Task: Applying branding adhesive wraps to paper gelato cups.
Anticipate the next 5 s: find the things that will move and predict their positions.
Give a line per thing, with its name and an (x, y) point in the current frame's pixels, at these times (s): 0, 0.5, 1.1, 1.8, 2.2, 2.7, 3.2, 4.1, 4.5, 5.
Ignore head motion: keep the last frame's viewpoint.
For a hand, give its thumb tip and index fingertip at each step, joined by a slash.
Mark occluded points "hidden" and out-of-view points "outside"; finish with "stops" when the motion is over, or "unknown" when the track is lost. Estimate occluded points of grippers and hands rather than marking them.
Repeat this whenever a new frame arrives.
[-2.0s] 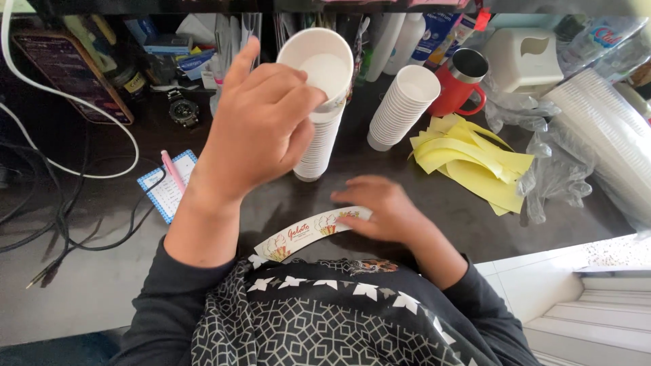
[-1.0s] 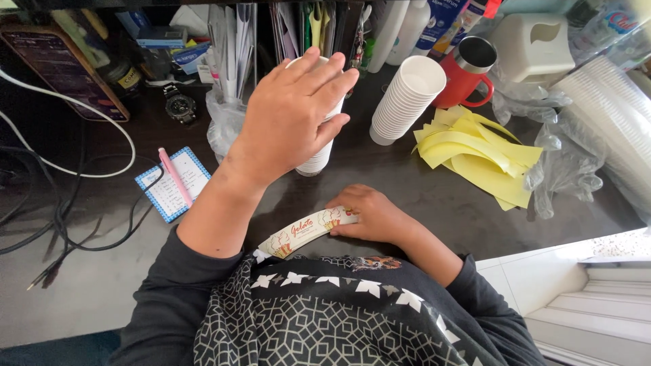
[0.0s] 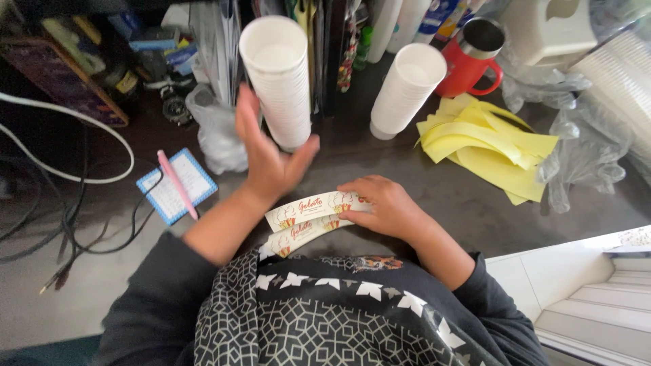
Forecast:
paper gelato cup: (274, 47) (289, 48) stops
printed gelato label wrap: (320, 206) (348, 149) (352, 122) (324, 123) (334, 130) (331, 132) (324, 128) (409, 175) (507, 194) outside
yellow backing strip: hidden hidden hidden hidden hidden hidden hidden (500, 120) (513, 124) (513, 124)
left hand: (324, 144)/(252, 99) (332, 151)/(320, 134) (351, 130)/(357, 113) (345, 118)/(336, 120) (355, 125)/(342, 126) (351, 129)/(348, 135) (346, 127)/(345, 136) (350, 202)/(343, 202) (468, 147)/(477, 148) (461, 81)/(462, 58)
right hand: (342, 216)/(342, 191) (362, 168)/(387, 99) (357, 137)/(371, 134) (362, 133)/(361, 130) (364, 133)/(364, 129) (370, 139)/(367, 137) (365, 140)/(366, 140) (557, 123)/(555, 123) (521, 164)/(547, 112) outside

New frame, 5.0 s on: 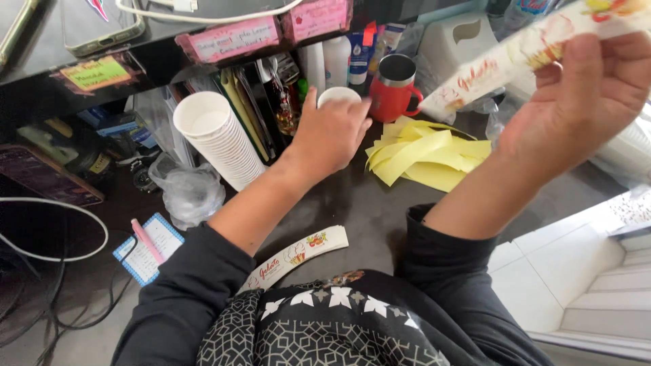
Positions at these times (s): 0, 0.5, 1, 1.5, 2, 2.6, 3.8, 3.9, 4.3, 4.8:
paper gelato cup: (339, 99) (342, 104) (305, 156) (307, 161) (303, 162) (302, 160) (305, 155) (303, 155) (311, 156) (301, 152)
printed gelato label wrap: (524, 51) (511, 72) (363, 157) (325, 164) (321, 161) (324, 155) (319, 150) (312, 156) (322, 173) (311, 167)
left hand: (366, 123)/(360, 106) (348, 124)/(354, 105) (298, 186)/(302, 176) (293, 193)/(308, 179) (303, 195)/(307, 182) (301, 195)/(305, 192) (305, 199)/(306, 184) (303, 198)/(305, 182) (299, 196)/(307, 181) (291, 198)/(297, 185)
right hand: (582, 46)/(608, 43) (597, 60)/(600, 44) (386, 136)/(381, 113) (343, 144)/(346, 127) (336, 139)/(343, 127) (337, 134)/(343, 127) (314, 162)/(328, 102) (308, 173)/(332, 111) (336, 130)/(352, 94) (310, 187)/(348, 80)

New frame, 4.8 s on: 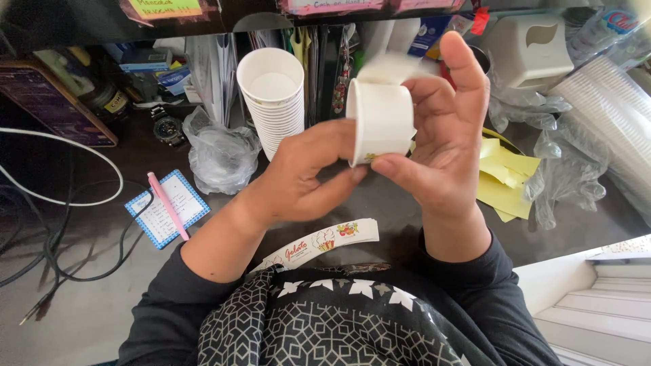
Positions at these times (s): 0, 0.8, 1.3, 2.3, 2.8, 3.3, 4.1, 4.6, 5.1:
paper gelato cup: (380, 122) (368, 128) (344, 134) (270, 36) (284, 60) stops
printed gelato label wrap: (384, 142) (373, 122) (347, 136) (298, 70) hidden hidden hidden hidden hidden
printed gelato label wrap: (317, 241) (317, 241) (317, 241) (317, 241) (301, 245) (307, 242) (316, 243) (387, 174) (463, 123)
left hand: (353, 173)/(366, 160) (352, 151)/(356, 155) (354, 156)/(350, 148) (273, 79)/(281, 76) (286, 88)/(283, 83) (303, 96)/(305, 60) (333, 136)/(330, 107) (353, 192)/(348, 152) (349, 166)/(333, 147)
right hand: (376, 165)/(455, 46) (349, 172)/(426, 74) (336, 152)/(371, 119) (321, 257)/(307, 223) (325, 249)/(315, 231) (325, 249)/(314, 232) (319, 235)/(312, 228) (372, 160)/(369, 151) (464, 105)/(496, 51)

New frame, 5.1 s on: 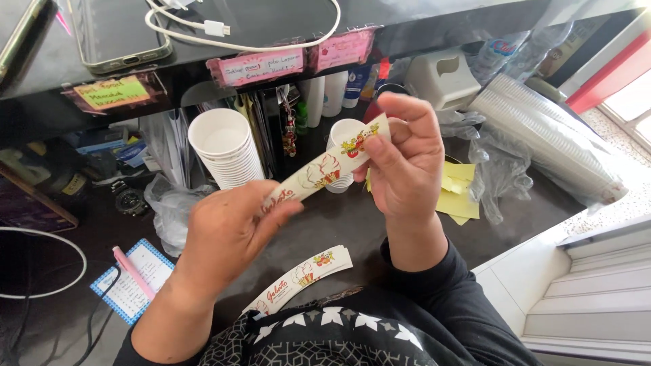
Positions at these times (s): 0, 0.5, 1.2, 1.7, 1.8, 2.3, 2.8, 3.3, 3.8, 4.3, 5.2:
printed gelato label wrap: (320, 171) (302, 178) (238, 186) (247, 196) (254, 199) (254, 199) (224, 199) (224, 210) (278, 250) outside (505, 105)
yellow backing strip: hidden hidden hidden hidden hidden hidden hidden hidden (314, 211) (432, 172) (452, 186)
left hand: (295, 208)/(278, 195) (284, 200)/(293, 175) (286, 180)/(285, 191) (292, 189)/(286, 197) (292, 191)/(285, 199) (290, 192)/(290, 206) (281, 190)/(283, 207) (292, 195)/(294, 174) (294, 266)/(290, 270) (305, 263)/(289, 268) (345, 158)/(343, 156)
right hand: (372, 145)/(385, 103) (322, 177)/(332, 173) (309, 185)/(305, 182) (302, 194)/(302, 189) (303, 192)/(304, 190) (311, 192)/(305, 191) (307, 196)/(305, 195) (310, 191)/(311, 190) (336, 196)/(334, 192) (482, 153)/(487, 152) (482, 108)/(509, 108)

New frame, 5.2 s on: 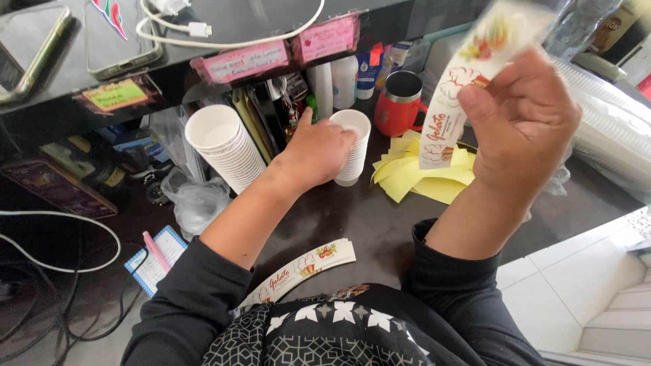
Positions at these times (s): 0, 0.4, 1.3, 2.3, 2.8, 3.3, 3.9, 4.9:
paper gelato cup: (351, 126) (346, 109) (322, 156) (320, 160) (326, 166) (329, 170) (329, 180) (324, 182)
printed gelato label wrap: (463, 83) (466, 79) (327, 157) (329, 158) (337, 164) (340, 173) (348, 184) (338, 183)
left hand: (345, 147)/(344, 145) (348, 137)/(342, 133) (313, 182)/(321, 170) (313, 189)/(319, 185) (314, 196)/(318, 194) (317, 203)/(318, 200) (315, 215)/(319, 204) (303, 225)/(309, 215)
right hand: (467, 89)/(493, 87) (480, 81)/(491, 55) (334, 136)/(345, 152) (338, 135)/(348, 152) (346, 126)/(359, 139) (341, 135)/(354, 146) (368, 155)/(373, 165) (367, 135)/(356, 108)

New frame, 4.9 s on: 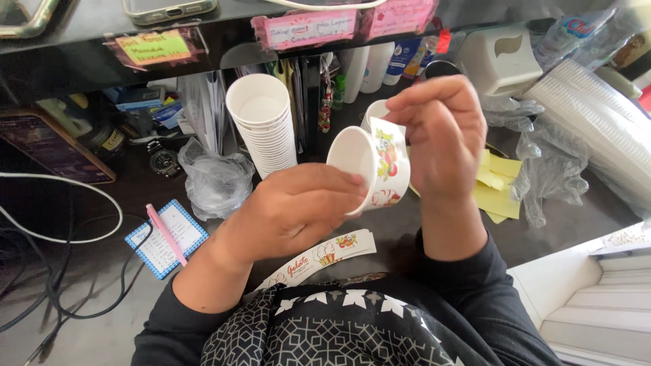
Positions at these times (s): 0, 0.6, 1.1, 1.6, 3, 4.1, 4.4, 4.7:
paper gelato cup: (367, 170) (372, 159) (370, 149) (366, 133) (360, 169) (291, 107) (245, 84) (255, 102)
printed gelato label wrap: (390, 173) (388, 163) (376, 148) (386, 75) (360, 162) (293, 112) hidden hidden
left hand: (348, 216)/(358, 206) (349, 184)/(354, 183) (361, 197)/(370, 175) (348, 174)/(355, 162) (354, 209)/(366, 177) (283, 143)/(285, 126) (254, 129)/(267, 100) (262, 131)/(275, 112)
right hand: (422, 122)/(417, 91) (384, 165)/(375, 122) (364, 156)/(377, 129) (429, 160)/(424, 53) (354, 205)/(360, 129) (320, 202)/(313, 183) (320, 275)/(302, 237) (321, 272)/(309, 252)

